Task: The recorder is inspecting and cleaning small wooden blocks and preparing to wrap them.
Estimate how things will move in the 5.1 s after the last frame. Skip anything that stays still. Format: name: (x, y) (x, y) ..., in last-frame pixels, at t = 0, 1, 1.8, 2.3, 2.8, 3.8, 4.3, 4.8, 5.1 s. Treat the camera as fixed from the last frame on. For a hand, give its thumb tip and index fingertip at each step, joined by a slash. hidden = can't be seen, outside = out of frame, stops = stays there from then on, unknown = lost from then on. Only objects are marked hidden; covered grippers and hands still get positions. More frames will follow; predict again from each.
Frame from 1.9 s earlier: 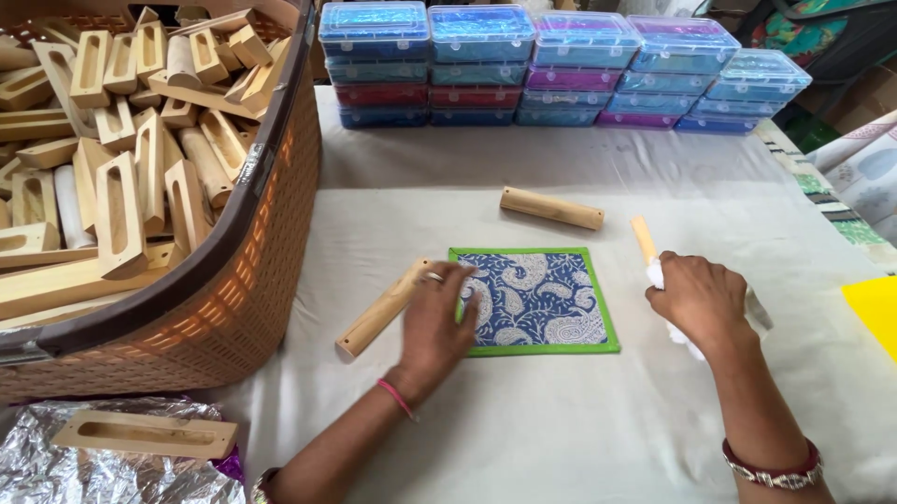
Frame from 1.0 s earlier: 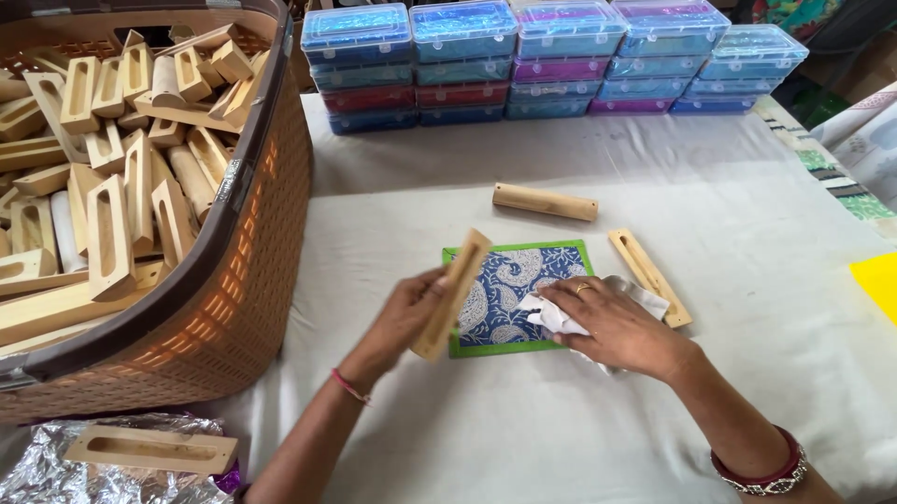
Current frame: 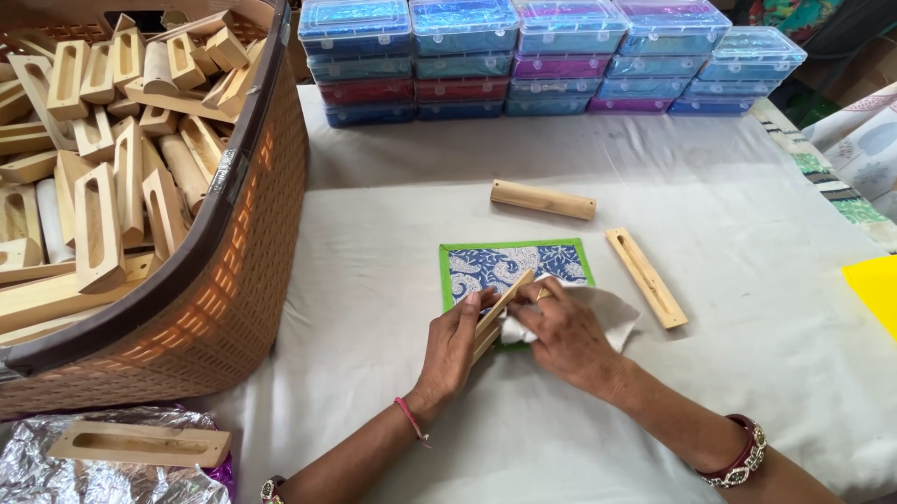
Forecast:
slotted wooden block: (498, 312) (512, 303) (513, 294) (519, 282) (528, 279) (510, 305) (513, 303) (514, 298) (519, 291)
white wiping cloth: (586, 316) (551, 295) (526, 323) (547, 311) (564, 306) (537, 286) (546, 288) (551, 294) (544, 335)
left hand: (474, 294)/(493, 296) (512, 349)/(501, 284) (498, 342)/(499, 282) (482, 353)/(493, 281) (495, 350)/(501, 293) (503, 345)/(497, 290) (502, 348)/(498, 289) stops
right hand: (539, 329)/(511, 308) (561, 311)/(546, 277) (528, 339)/(503, 317) (518, 350)/(484, 331) (524, 331)/(496, 320) (546, 288)/(525, 275) (565, 291)/(547, 275) (556, 306)/(543, 276) (529, 350)/(507, 321)

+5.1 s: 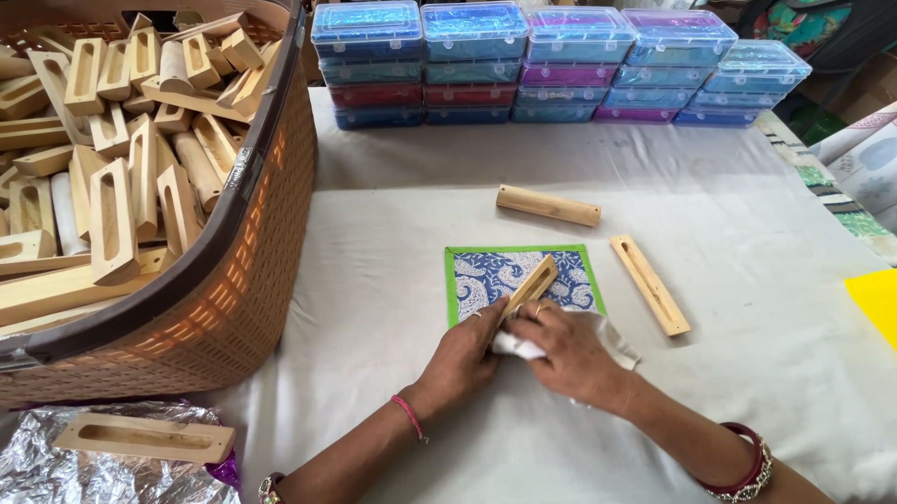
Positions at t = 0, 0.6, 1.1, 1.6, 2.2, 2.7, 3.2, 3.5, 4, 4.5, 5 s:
slotted wooden block: (523, 295) (525, 298) (519, 300) (513, 302) (516, 298) (516, 302) (509, 291) (508, 294) (508, 296) (515, 319) (499, 306)
white wiping cloth: (547, 340) (525, 353) (575, 282) (558, 278) (530, 315) (543, 304) (564, 300) (543, 301) (562, 301) (557, 303) (519, 322)
left hand: (499, 351)/(502, 294) (504, 354)/(507, 293) (505, 343)/(500, 289) (506, 342)/(498, 290) (502, 344)/(501, 291) (506, 347)/(501, 291) (487, 298)/(492, 319) (503, 335)/(492, 302) (495, 325)/(493, 306) (506, 320)/(516, 349) (481, 309)/(500, 312)
right hand: (532, 354)/(510, 325) (525, 357)/(506, 344) (583, 290)/(571, 276) (564, 299)/(545, 269) (539, 320)/(517, 307) (551, 313)/(533, 293) (561, 290)/(546, 267) (529, 329)/(509, 290) (559, 285)/(552, 251) (558, 293)/(546, 270) (514, 334)/(499, 306)

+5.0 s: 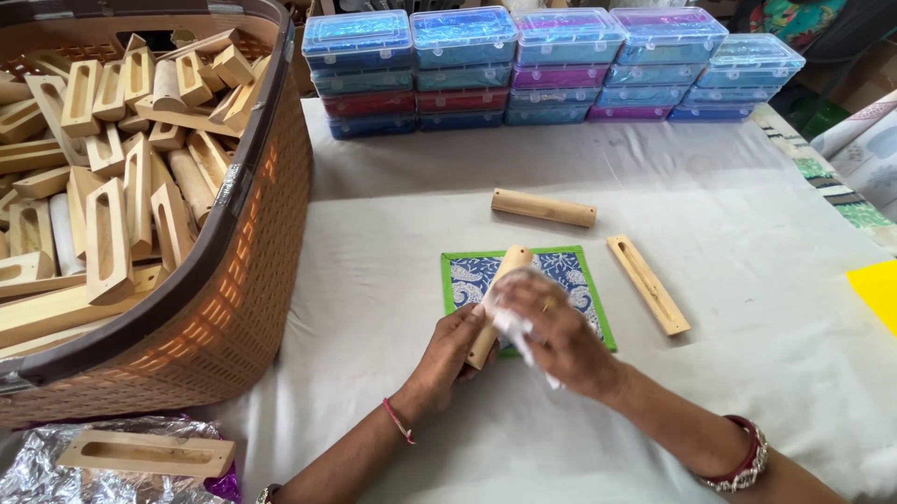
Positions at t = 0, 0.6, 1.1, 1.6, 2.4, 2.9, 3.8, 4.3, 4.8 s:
slotted wooden block: (495, 307) (515, 297) (519, 303) (501, 328) (476, 315) (496, 357) (504, 307) (515, 307) (519, 304)
white wiping cloth: (514, 322) (514, 315) (549, 312) (529, 323) (508, 376) (542, 315) (541, 295) (547, 281) (561, 287)
left hand: (476, 310)/(496, 313) (508, 331)/(499, 316) (510, 328)/(511, 332) (503, 324)/(496, 312) (460, 288)/(479, 290) (496, 323)/(514, 324) (501, 335)/(488, 337) (496, 340)/(495, 316) (497, 332)/(486, 296)
right hand: (510, 335)/(494, 307) (522, 331)/(502, 302) (552, 292)/(541, 283) (516, 329)/(511, 300) (486, 401)/(488, 350) (525, 314)/(534, 270) (528, 294)/(543, 255) (555, 294)/(536, 272) (575, 291)/(571, 284)

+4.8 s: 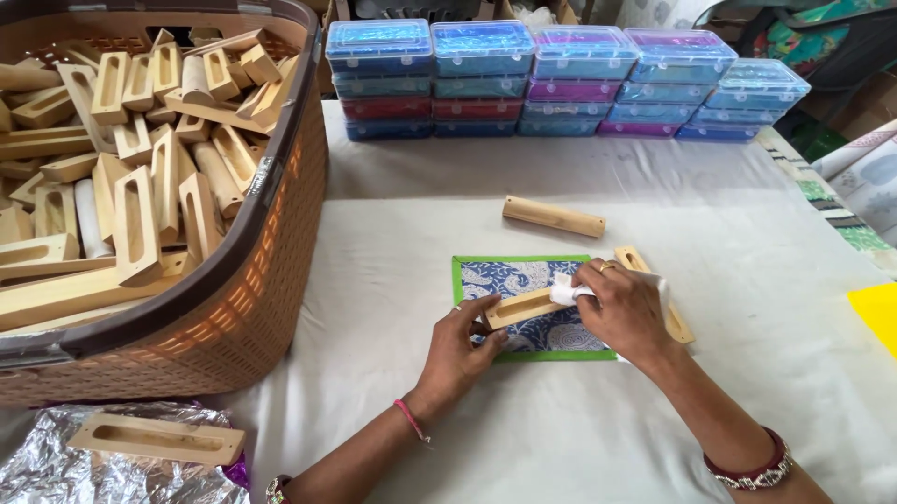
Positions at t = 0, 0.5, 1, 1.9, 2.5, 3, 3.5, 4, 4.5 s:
white wiping cloth: (570, 290) (564, 313) (582, 328) (540, 323) (569, 288) (559, 286) (558, 288) (565, 316) (564, 310)
left hand: (508, 331)/(497, 295) (518, 349)/(511, 310) (512, 352)/(507, 306) (504, 358)/(503, 319) (509, 346)/(504, 302) (509, 350)/(505, 303) (511, 350)/(505, 302) (501, 356)/(507, 308) (499, 318)/(507, 316)
right hand: (584, 295)/(581, 287) (562, 323)/(561, 306) (567, 312)/(560, 295) (524, 356)/(496, 331) (576, 293)/(562, 278) (568, 301)/(556, 279) (560, 298)/(550, 279) (527, 349)/(501, 331) (538, 335)/(520, 331)

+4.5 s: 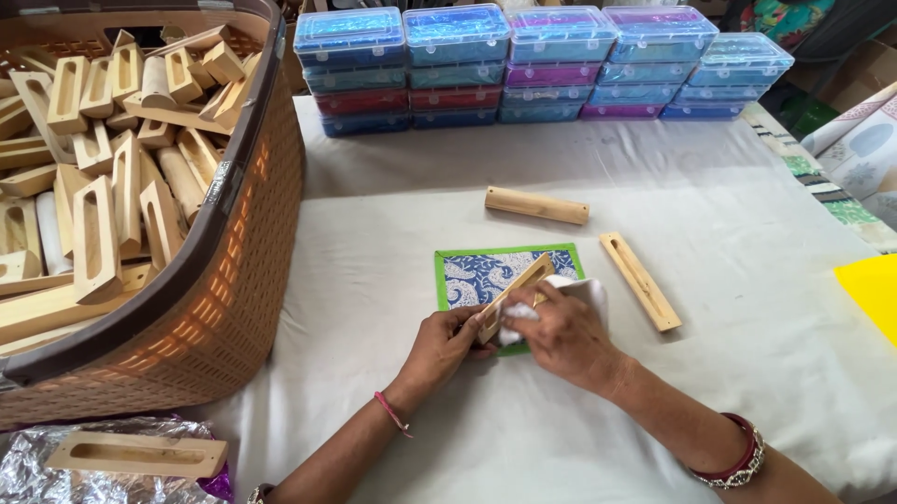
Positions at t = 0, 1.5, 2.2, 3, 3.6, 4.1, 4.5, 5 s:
slotted wooden block: (512, 298) (511, 292) (510, 295) (512, 293) (502, 315) (491, 317) (488, 327) (491, 310)
white wiping cloth: (547, 304) (553, 315) (561, 265) (569, 288) (560, 307) (557, 307) (537, 300) (528, 323)
left hand: (481, 314)/(491, 312) (486, 318)/(497, 309) (478, 314)/(485, 309) (485, 323)/(486, 308) (472, 339)/(491, 320) (478, 307)/(493, 341) (472, 297)/(500, 336) (451, 294)/(496, 315)
right hand: (522, 330)/(503, 327) (515, 346)/(498, 329) (561, 274)/(557, 253) (561, 259)/(559, 237) (562, 257)/(544, 254) (553, 267)/(547, 260) (522, 300)/(529, 266) (482, 387)/(462, 361)

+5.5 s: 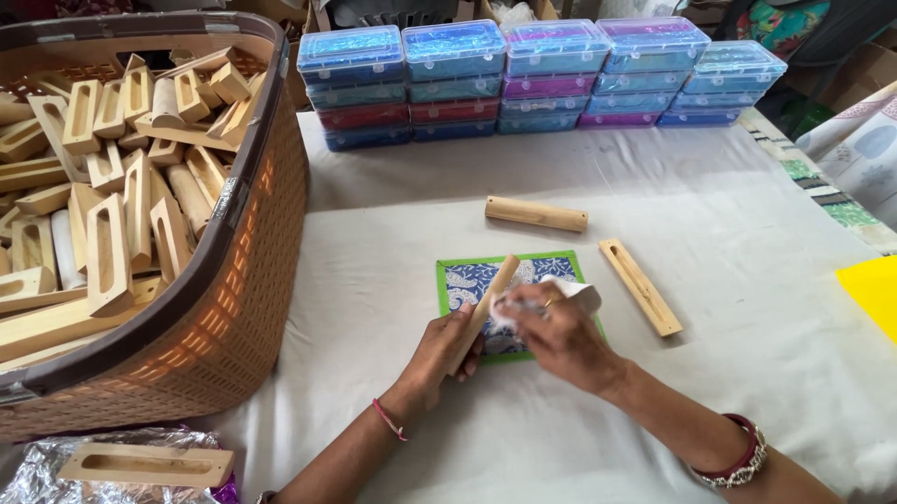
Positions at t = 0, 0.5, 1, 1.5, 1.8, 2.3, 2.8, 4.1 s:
slotted wooden block: (481, 315) (487, 313) (492, 330) (461, 326) (468, 320) (469, 324) (486, 342) (498, 355)
white wiping cloth: (540, 301) (536, 315) (538, 307) (507, 335) (506, 346) (528, 328) (543, 312) (563, 305)
left hand: (465, 304)/(477, 341) (465, 303)/(489, 353) (490, 321)/(498, 357) (452, 306)/(476, 318) (458, 307)/(478, 324) (453, 303)/(476, 324) (509, 350)/(498, 345) (496, 334)/(503, 337)
right hand: (510, 334)/(494, 317) (495, 366)/(480, 347) (535, 289)/(534, 267) (480, 386)/(465, 366) (477, 409)/(454, 390) (502, 380)/(482, 369) (540, 295)/(528, 266) (516, 338)/(507, 320)

